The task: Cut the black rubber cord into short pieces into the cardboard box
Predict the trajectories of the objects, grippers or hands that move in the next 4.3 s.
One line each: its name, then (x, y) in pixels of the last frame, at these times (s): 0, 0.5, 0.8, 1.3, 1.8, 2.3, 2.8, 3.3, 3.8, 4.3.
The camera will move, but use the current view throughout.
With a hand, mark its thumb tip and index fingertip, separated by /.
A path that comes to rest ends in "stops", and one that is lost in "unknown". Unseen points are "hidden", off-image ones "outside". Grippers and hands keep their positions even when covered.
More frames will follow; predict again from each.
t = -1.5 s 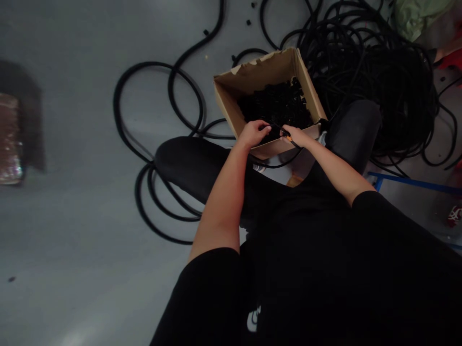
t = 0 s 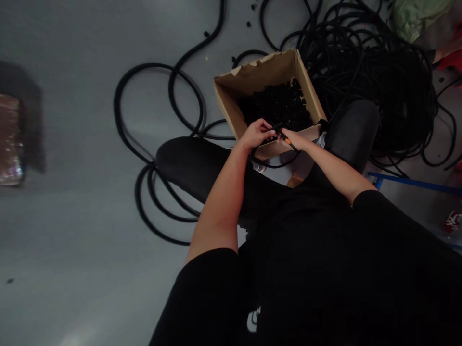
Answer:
scissors with black and orange handles: (283, 136) (284, 133) (284, 132) (284, 130) (290, 124) (285, 131) (285, 135) (284, 134) (284, 133) (283, 137)
left hand: (278, 133)/(268, 128) (274, 122)/(266, 123) (273, 132)/(268, 126) (281, 137)/(271, 132) (275, 122)/(269, 128) (274, 134)/(271, 138) (270, 134)/(273, 134) (267, 129)/(269, 130) (271, 132)/(269, 135) (272, 131)/(269, 130)

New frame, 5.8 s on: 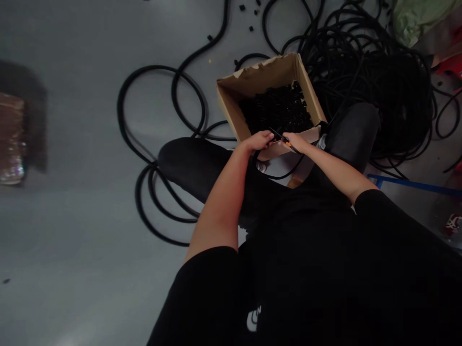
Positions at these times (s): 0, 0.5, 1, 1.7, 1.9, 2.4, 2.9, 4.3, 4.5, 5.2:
scissors with black and orange handles: (283, 138) (287, 136) (282, 132) (286, 137) (289, 142) (294, 154) hidden (280, 139) (281, 140) (285, 137)
long black rubber cord: (257, 151) (255, 146) (251, 147) (246, 147) (246, 147) (249, 147) (254, 154) (259, 154) stops
left hand: (277, 136)/(273, 141) (265, 124)/(264, 130) unknown
right hand: (280, 143)/(284, 144) (282, 142)/(284, 138) (283, 139)/(280, 123) (296, 143)/(289, 132) unknown

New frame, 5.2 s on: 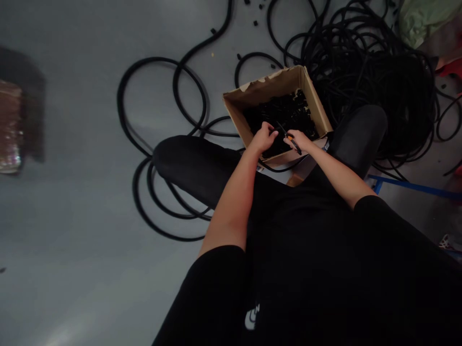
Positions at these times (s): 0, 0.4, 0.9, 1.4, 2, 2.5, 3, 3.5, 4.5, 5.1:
left hand: (278, 134)/(276, 130) (281, 137)/(276, 137) (278, 133)/(274, 131) (282, 119)/(275, 127) (282, 117)/(272, 127) (275, 121)/(267, 123) (276, 139)/(277, 140) (277, 133)/(274, 127) (280, 140)/(275, 144) (279, 140)/(277, 141)
right hand: (283, 143)/(289, 140) (280, 142)/(288, 140) (283, 139)/(289, 137) (272, 136)/(282, 136) (268, 124)/(276, 140) (270, 137)/(285, 143) (276, 145)/(289, 147) (277, 144)/(290, 146) (286, 151)/(292, 150) (286, 148)/(291, 147)

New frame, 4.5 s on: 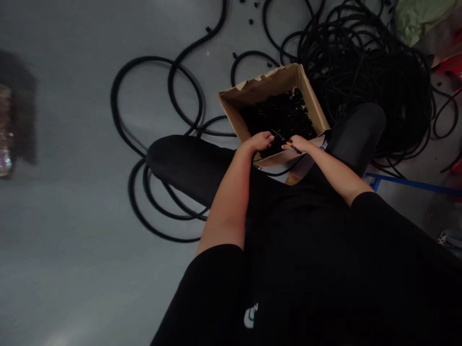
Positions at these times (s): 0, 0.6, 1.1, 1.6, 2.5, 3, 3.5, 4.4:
left hand: (277, 138)/(273, 143) (276, 139)/(275, 139) (272, 133)/(272, 134) (276, 137)/(276, 142) (276, 130)/(274, 136) (280, 136)/(274, 140) (270, 130)/(272, 134) (273, 135)/(271, 131)

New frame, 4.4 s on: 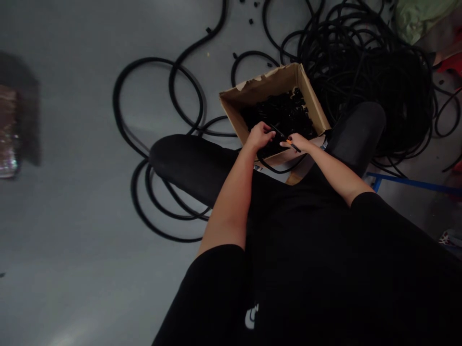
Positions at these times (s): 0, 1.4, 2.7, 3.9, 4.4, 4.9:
scissors with black and orange handles: (287, 140) (289, 134) (287, 133) (286, 143) (292, 132) (293, 130)
long black rubber cord: (258, 149) (261, 149) (260, 150) (261, 152) (266, 146) (264, 139)
left hand: (274, 134)/(271, 131) (274, 130)/(275, 132) (275, 132)/(274, 137) (276, 136)/(272, 138) (275, 129)/(274, 134) (275, 115)/(273, 126)
right hand: (279, 149)/(288, 145) (282, 141)/(289, 142) (285, 142)/(290, 142) (280, 152)/(287, 149) (274, 133)/(289, 138) (276, 137)/(288, 137)

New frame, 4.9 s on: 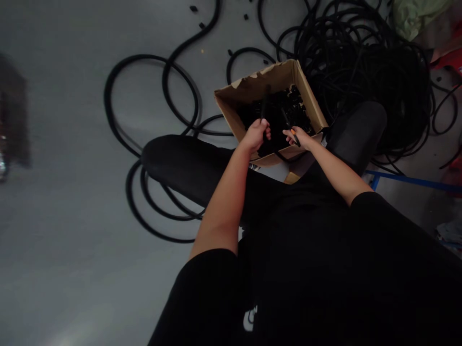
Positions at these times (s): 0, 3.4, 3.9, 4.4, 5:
scissors with black and orange handles: (291, 129) (283, 140) (271, 147) (303, 134) (294, 133)
long black rubber cord: (262, 137) hidden hidden (195, 154) (244, 145)
right hand: (274, 135)/(286, 135) (290, 147)/(287, 142) (279, 156)/(276, 152) (304, 144)/(306, 143) (280, 138)/(295, 139)

